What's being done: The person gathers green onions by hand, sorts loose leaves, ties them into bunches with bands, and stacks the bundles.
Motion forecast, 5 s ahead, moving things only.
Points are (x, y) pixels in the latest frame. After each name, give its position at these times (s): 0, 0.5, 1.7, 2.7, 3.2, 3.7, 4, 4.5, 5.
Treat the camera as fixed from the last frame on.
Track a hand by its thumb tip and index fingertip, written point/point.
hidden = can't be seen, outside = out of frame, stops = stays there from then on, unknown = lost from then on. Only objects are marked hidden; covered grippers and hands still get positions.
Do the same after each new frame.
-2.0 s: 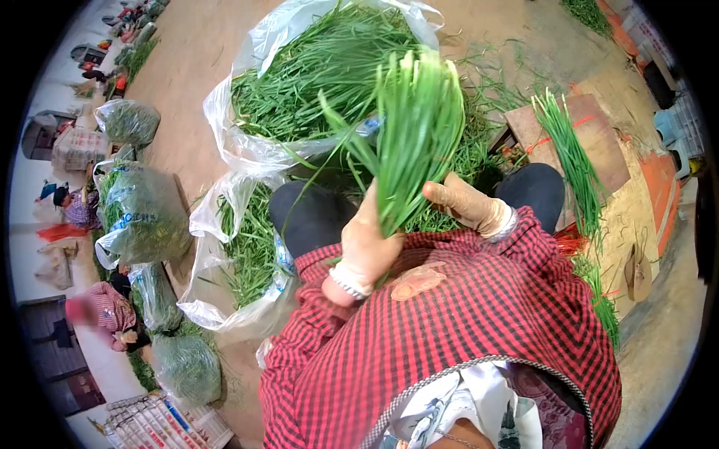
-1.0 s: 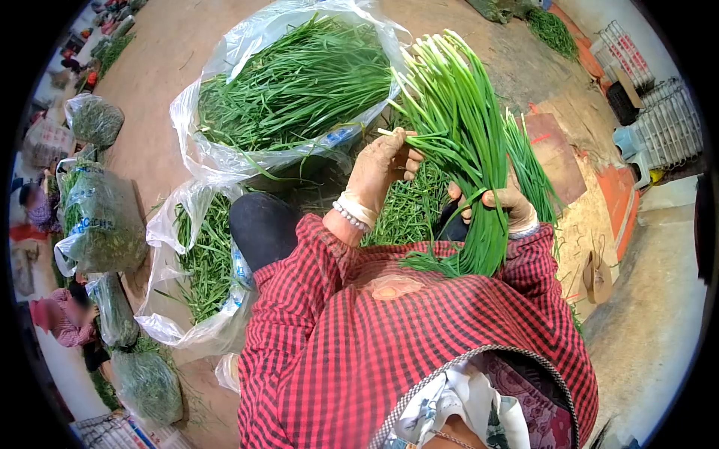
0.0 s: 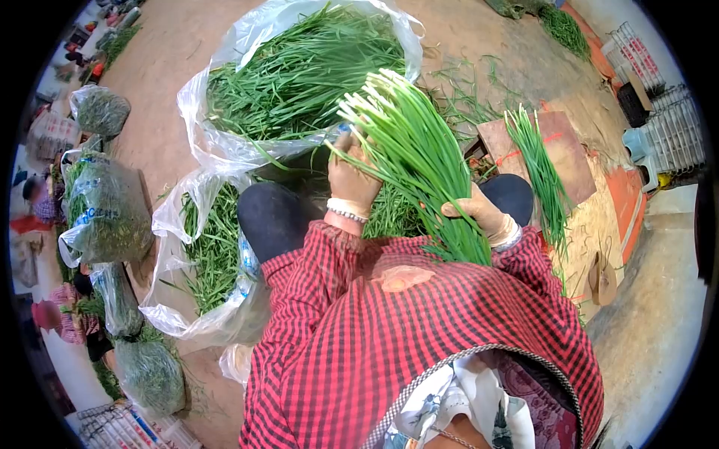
bunch of green onions: (425, 159) (397, 169) (288, 159) (332, 165) (318, 176) (299, 184) (299, 175) (302, 181) (279, 195)
left hand: (344, 136)/(367, 119) (320, 137)/(358, 117) (191, 101)/(193, 84) (260, 128)/(243, 113) (226, 147)/(219, 133) (191, 184)/(185, 171) (197, 180)/(191, 165) (211, 178)/(197, 162) (160, 224)/(154, 216)
right hand: (442, 209)/(427, 188) (423, 231)/(425, 174) (455, 174)/(454, 164) (354, 153)/(351, 160) (385, 199)/(381, 198) (437, 149)/(435, 126) (329, 233)/(314, 211) (336, 187)/(335, 182) (459, 192)/(461, 176)

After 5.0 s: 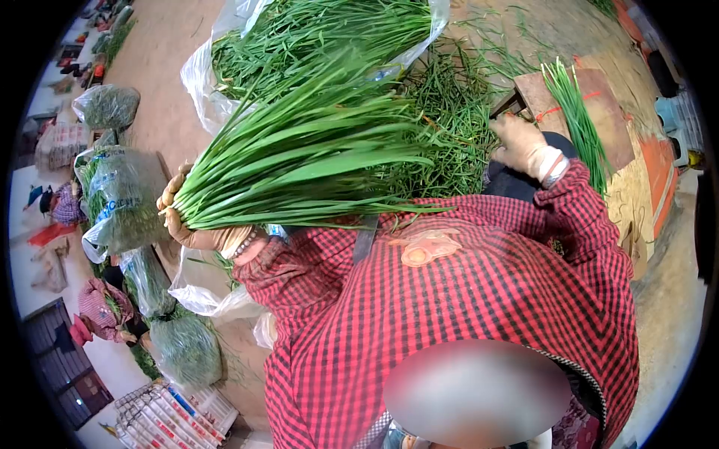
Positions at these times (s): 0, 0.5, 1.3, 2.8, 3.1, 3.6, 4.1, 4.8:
bunch of green onions: (298, 163) (297, 168) (303, 176) (294, 171) (298, 177) (301, 173) (311, 173) (328, 135)
left hand: (170, 214)/(163, 207) (165, 223)/(158, 214) (163, 233)/(152, 219) (161, 226)/(149, 215) (160, 233)/(152, 224) (164, 231)/(151, 222) (166, 240)/(154, 232) (149, 153)/(135, 133)
right hand: (497, 151)/(499, 133) (423, 193)/(421, 174) (410, 154)/(402, 143) (375, 174)/(379, 165) (395, 151)/(387, 145) (364, 142)/(360, 143) (493, 147)/(493, 139) (490, 143)/(493, 133)

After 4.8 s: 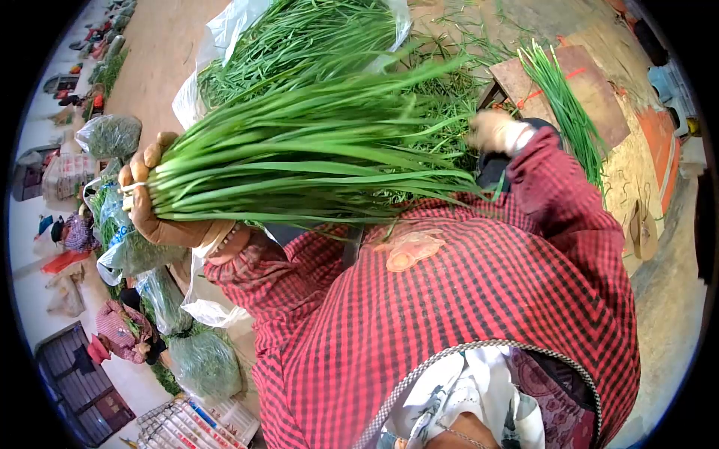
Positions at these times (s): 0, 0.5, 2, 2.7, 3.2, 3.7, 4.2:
bunch of green onions: (292, 157) (430, 78) (659, 197) (554, 105) (572, 97) stops
bunch of green onions: hidden hidden hidden hidden hidden (333, 56) (300, 38)
right hand: (472, 139)/(475, 128) (394, 81)/outside unknown

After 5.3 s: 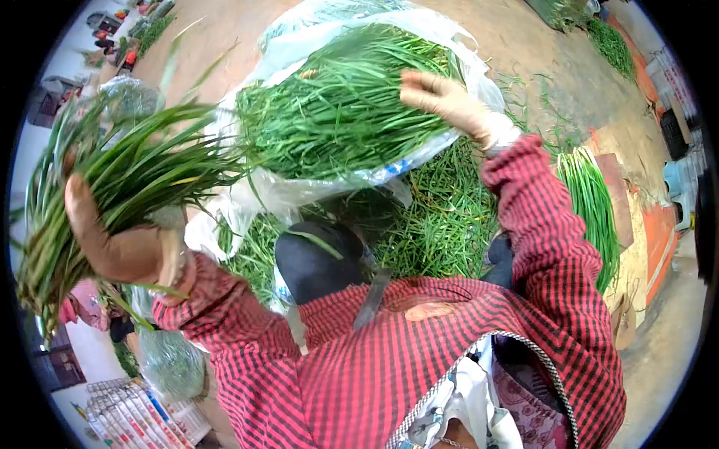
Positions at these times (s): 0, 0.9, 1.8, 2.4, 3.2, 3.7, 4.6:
bunch of green onions: (112, 180) (495, 224) (477, 215) (442, 242) (416, 242) (439, 282) (441, 289)
left hand: (80, 196)/(80, 163) (488, 210)/(505, 214) (481, 245)/(488, 247) (419, 308)/(427, 275) (401, 310)/(403, 285) (414, 336)/(421, 299) (425, 328)/(430, 296)
right hand: (401, 101)/(405, 68) (504, 227)/(511, 198) (498, 250)/(484, 245) (501, 153)/(499, 148) (506, 232)/(524, 162) (492, 203)/(491, 197) (438, 223)/(429, 216)

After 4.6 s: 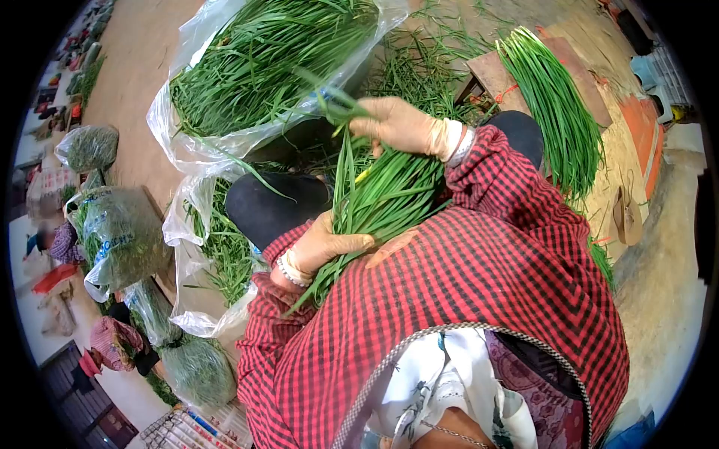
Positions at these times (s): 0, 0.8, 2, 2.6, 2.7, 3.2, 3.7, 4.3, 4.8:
bunch of green onions: (380, 196) (345, 180) (368, 181) (346, 164) (349, 165) (366, 172) (344, 170) (345, 166) (358, 189)
left hand: (371, 242)/(373, 208) (323, 238)/(337, 210) (345, 252)/(352, 207) (342, 229)/(337, 206) (347, 230)/(342, 207) (358, 233)/(354, 194) (327, 245)/(323, 207) (316, 237)/(312, 183) (316, 243)/(331, 194)
right hand: (351, 128)/(345, 127) (442, 72)/(446, 54) (441, 29)/(433, 35) (365, 128)/(366, 79) (365, 128)/(363, 81) (388, 120)/(383, 109) (457, 65)/(459, 57) (430, 80)/(430, 74) (376, 161)/(367, 155)

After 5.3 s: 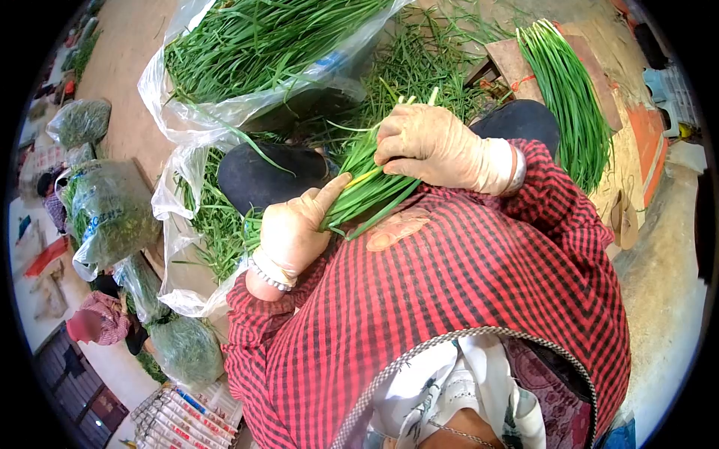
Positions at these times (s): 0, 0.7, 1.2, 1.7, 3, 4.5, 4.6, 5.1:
bunch of green onions: (365, 185) (368, 163) (377, 164) (389, 156) (347, 116) (489, 56) (484, 55) (476, 70)
left hand: (321, 225)/(345, 177) (307, 226)/(334, 173) (308, 219)/(342, 176) (314, 214)/(347, 173) (346, 193)/(337, 158) (406, 71)/(407, 53) (374, 49)/(378, 42) (291, 21)/(306, 26)
right hand: (391, 172)/(386, 160) (517, 49)/(503, 48) (406, 114)/(409, 118) (434, 90)/(432, 92) (409, 36)/(416, 41) (491, 72)/(452, 53) (491, 82)/(452, 55) (480, 104)/(456, 78)

